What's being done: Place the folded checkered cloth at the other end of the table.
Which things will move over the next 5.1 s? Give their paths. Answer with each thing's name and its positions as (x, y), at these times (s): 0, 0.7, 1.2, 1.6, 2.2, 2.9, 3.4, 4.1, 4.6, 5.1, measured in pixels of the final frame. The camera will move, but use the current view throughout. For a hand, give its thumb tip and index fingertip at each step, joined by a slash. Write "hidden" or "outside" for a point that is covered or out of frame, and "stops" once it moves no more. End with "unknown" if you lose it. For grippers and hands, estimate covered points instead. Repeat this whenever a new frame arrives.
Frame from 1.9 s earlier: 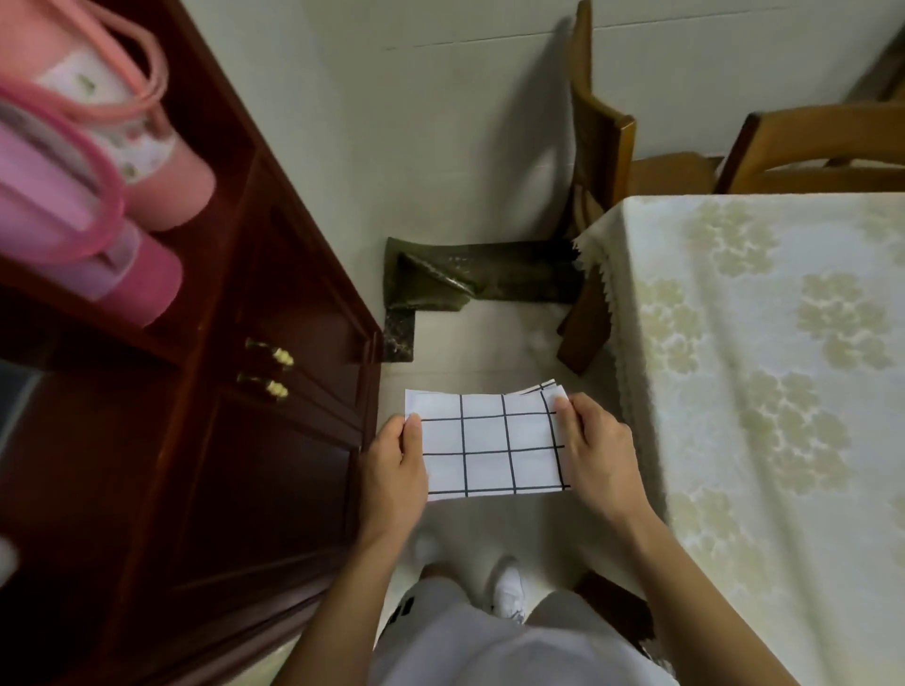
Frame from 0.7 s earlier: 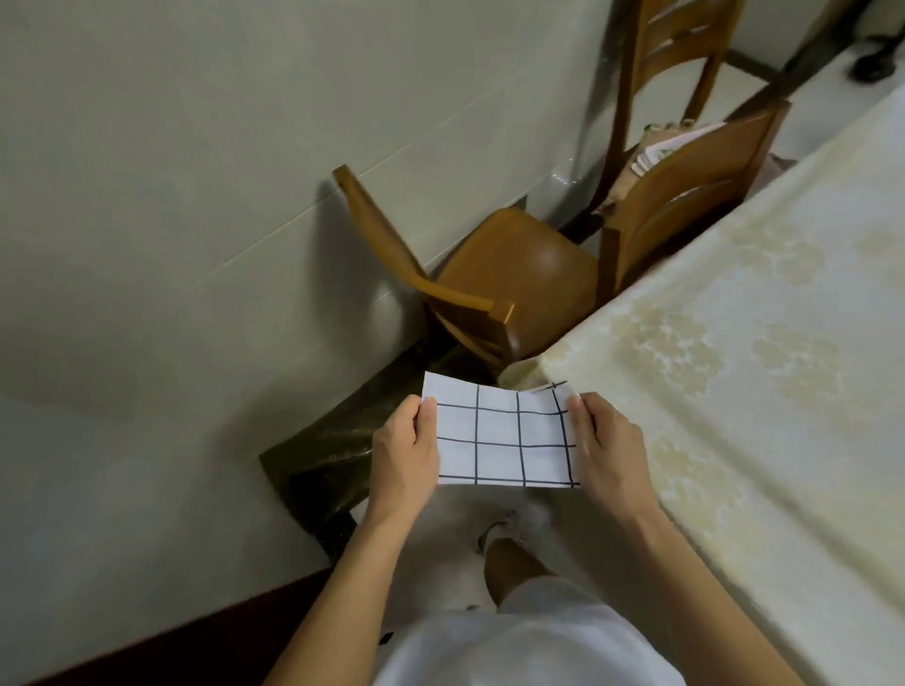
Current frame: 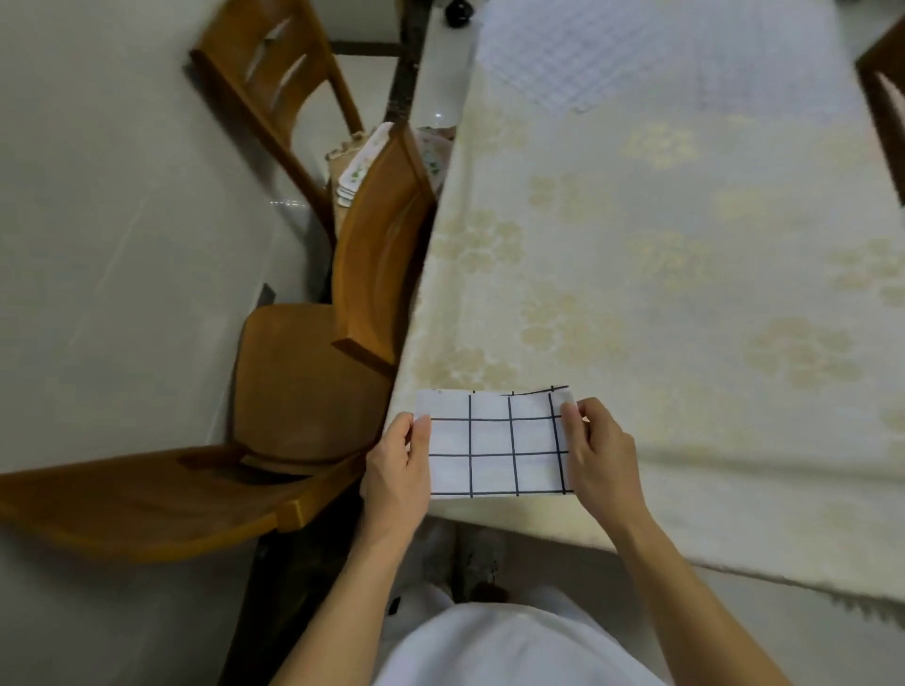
white black-checkered cloth: (492, 444) (507, 427) (501, 427) (502, 424) (525, 422) (525, 422) (525, 422) (525, 422) (525, 422) hidden
left hand: (423, 418)/(422, 454) (459, 401)/(450, 416) (458, 398)/(448, 404) (452, 388)/(440, 390) (492, 372)/(489, 345) (512, 429)/(513, 391) (549, 457)/(554, 422) (834, 624)/(842, 582) outside outside
right hand: (568, 405)/(567, 436) (574, 410)/(572, 419) (567, 417)/(565, 428) (575, 409)/(579, 420) (586, 398)/(605, 370) (602, 454)/(623, 414) (644, 511)/(673, 479) outside outside outside

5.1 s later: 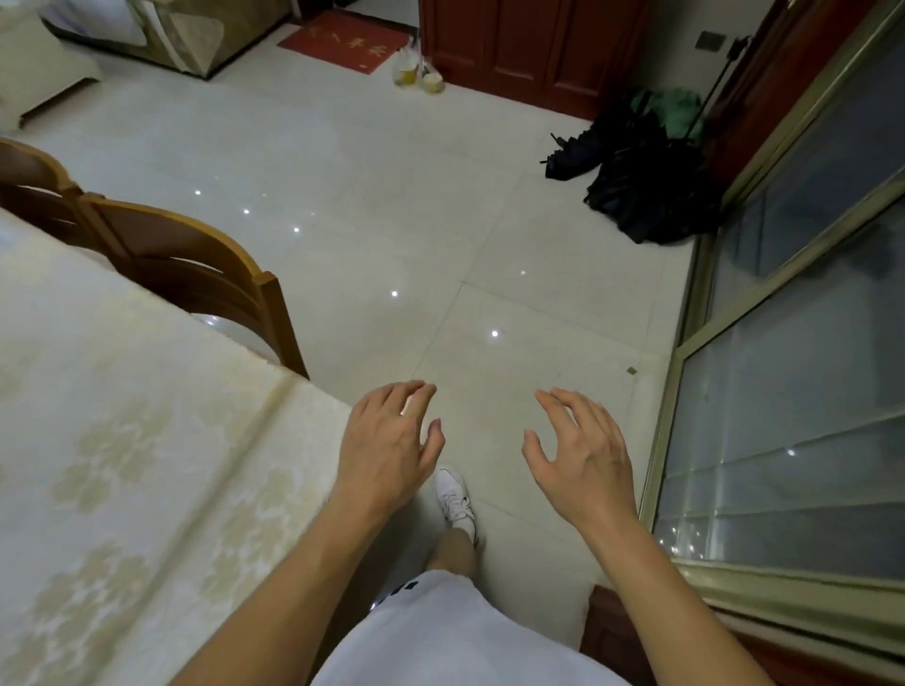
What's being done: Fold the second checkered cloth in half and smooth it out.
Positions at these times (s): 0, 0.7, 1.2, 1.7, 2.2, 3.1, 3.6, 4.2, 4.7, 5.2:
left hand: (437, 423)/(425, 393) (410, 239)/(403, 232) (409, 150)/(396, 150) (351, 126)/(335, 125) (227, 110)/(212, 109) (85, 42)/(75, 49) (31, 51)/(19, 57) outside outside outside
right hand: (535, 432)/(543, 402) (484, 227)/(486, 216) (464, 133)/(459, 131) (394, 107)/(385, 109) (263, 76)/(257, 80) (120, 27)/(112, 30) (56, 39)/(40, 39) outside outside outside

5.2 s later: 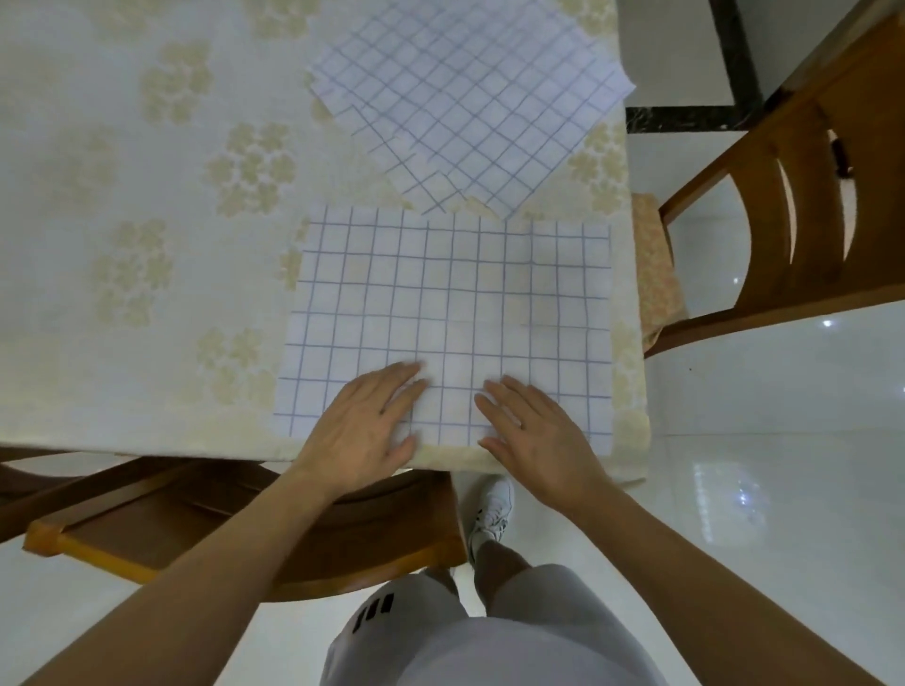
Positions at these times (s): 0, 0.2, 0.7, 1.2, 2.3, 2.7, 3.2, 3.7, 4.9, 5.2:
white black-checkered cloth: (448, 324) (448, 324) (446, 332) (446, 333) (404, 388) (415, 360) (425, 343) (431, 338) (419, 340) (421, 344)
left hand: (418, 436)/(423, 382) (421, 449)/(429, 388) (407, 455)/(423, 407) (352, 445)/(375, 403) (286, 503)/(307, 475) (300, 396)/(309, 378) (317, 308)/(330, 291) (330, 289)/(329, 260) (376, 360)/(360, 310) (386, 371)/(369, 320)
right hand: (486, 436)/(487, 396) (470, 445)/(469, 392) (467, 458)/(459, 413) (510, 453)/(490, 412) (536, 500)/(521, 452) (524, 384)/(517, 351) (511, 288)/(504, 274) (506, 286)/(507, 256) (449, 346)/(476, 291) (445, 367)/(471, 312)

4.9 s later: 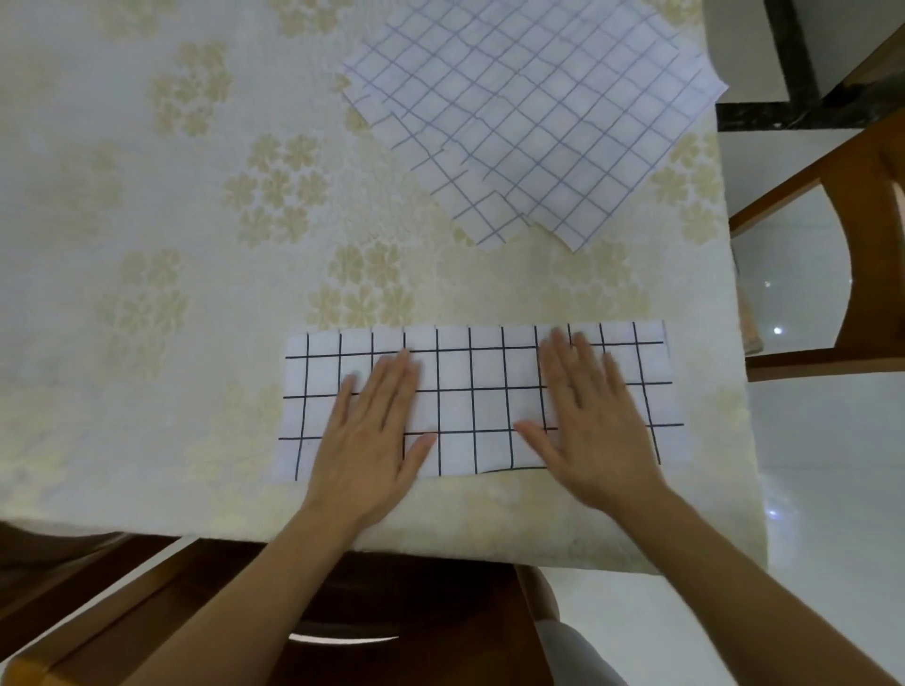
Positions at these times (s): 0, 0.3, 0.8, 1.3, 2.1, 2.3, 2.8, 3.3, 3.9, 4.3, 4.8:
white black-checkered cloth: (478, 400) (477, 400) (479, 400) (482, 395) (479, 401) (479, 401) (479, 401) (447, 396) (440, 393) (416, 391) (373, 402)
left hand: (430, 430)/(409, 366) (439, 439)/(418, 376) (399, 405)/(378, 347) (405, 407)/(380, 346) (403, 412)/(378, 351) (404, 408)/(378, 348) (303, 460)/(283, 436) (295, 446)/(265, 442) (272, 439)/(268, 428) (261, 453)/(247, 429) (208, 452)/(189, 461)
right hand: (521, 416)/(552, 345) (511, 435)/(540, 366) (549, 390)/(588, 323) (575, 396)/(618, 331) (587, 411)/(629, 345) (585, 409)/(628, 343) (450, 382)/(430, 336) (304, 411)/(265, 395) (297, 410)/(297, 402) (270, 415)/(244, 416) (230, 403)/(220, 412)

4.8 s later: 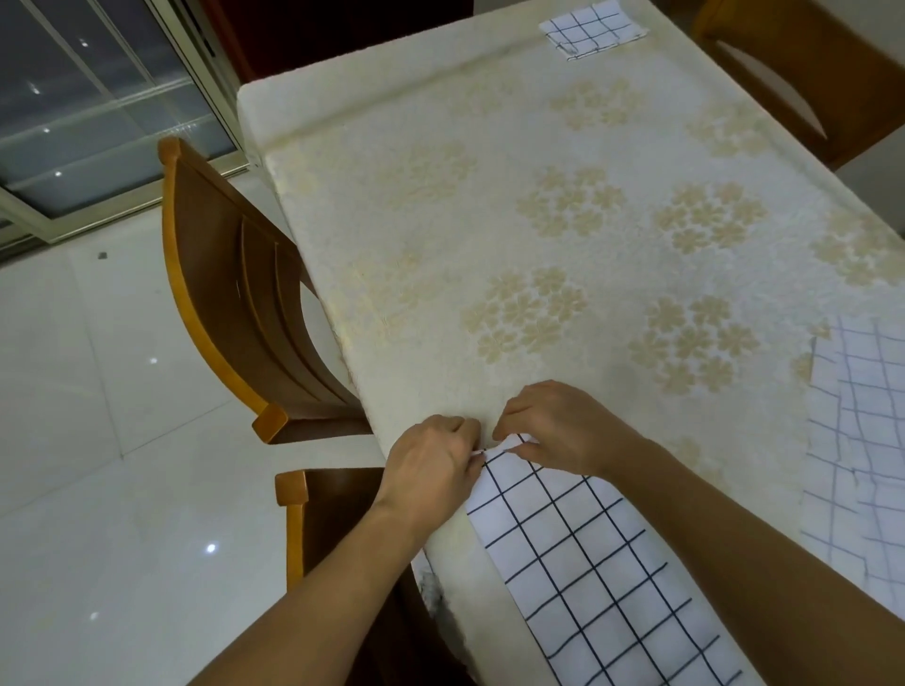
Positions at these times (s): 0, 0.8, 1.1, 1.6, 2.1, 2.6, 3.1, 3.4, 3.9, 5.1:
white black-checkered cloth: (587, 566) (637, 656) (645, 682) (622, 640) (635, 672) (613, 668) (614, 660) (631, 662) (631, 661) (647, 676)
left hand: (476, 463)/(465, 458) (543, 680)/(599, 589) outside outside (648, 659)/(621, 569) (619, 652)/(595, 564) (628, 680)/(608, 580) outside/(636, 607) outside/(657, 639) (570, 621)/(562, 584)
right hand: (518, 449)/(504, 442) (659, 589)/(621, 564) outside/(682, 679) outside (701, 675)/(692, 617) (614, 621)/(635, 543) (633, 665)/(671, 593) outside/(732, 658) outside/(746, 675) (597, 588)/(586, 560)

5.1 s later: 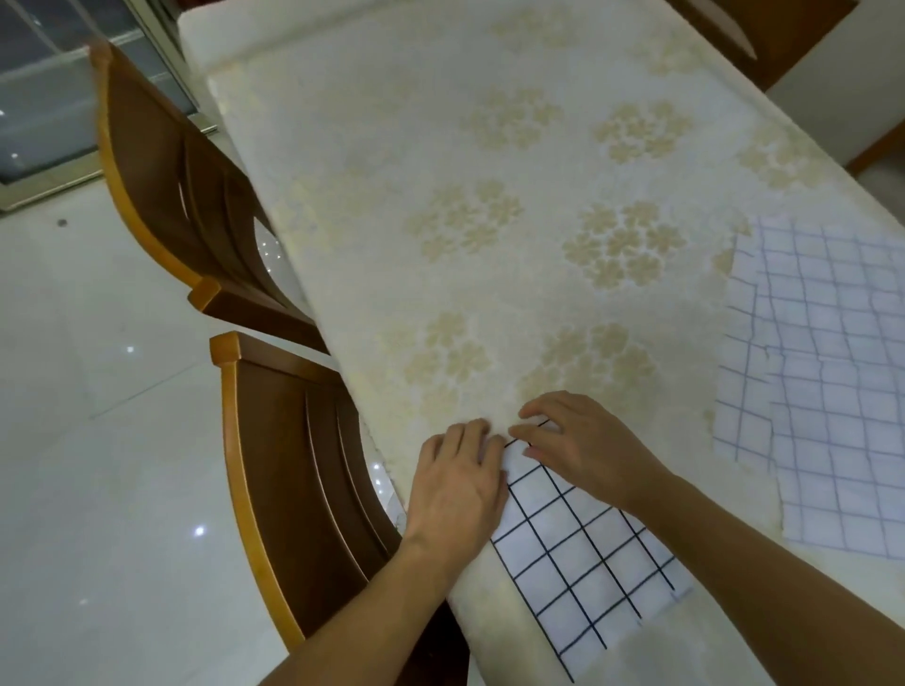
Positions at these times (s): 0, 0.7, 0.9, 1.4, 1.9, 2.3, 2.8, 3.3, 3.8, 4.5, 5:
white black-checkered cloth: (577, 535) (565, 524) (544, 498) (510, 443) (501, 456) (501, 491) (503, 480) (516, 473) (502, 472) stops
left hand: (500, 476)/(495, 449) (490, 447)/(491, 435) (482, 420)/(475, 414) (448, 383)/(438, 377) (431, 402)/(456, 365) (447, 502)/(488, 433) (502, 551)/(492, 476) (521, 514)/(503, 439) (519, 491)/(488, 421) (508, 486)/(484, 425) (508, 488)/(478, 427)
right hand: (528, 452)/(519, 430) (516, 438)/(507, 421) (508, 421)/(503, 413) (478, 369)/(470, 364) (518, 392)/(482, 369) (551, 487)/(503, 447) (546, 534)/(519, 497) (567, 512)/(558, 478) (494, 474)/(511, 409) (508, 466)/(521, 406) (506, 466)/(521, 406)

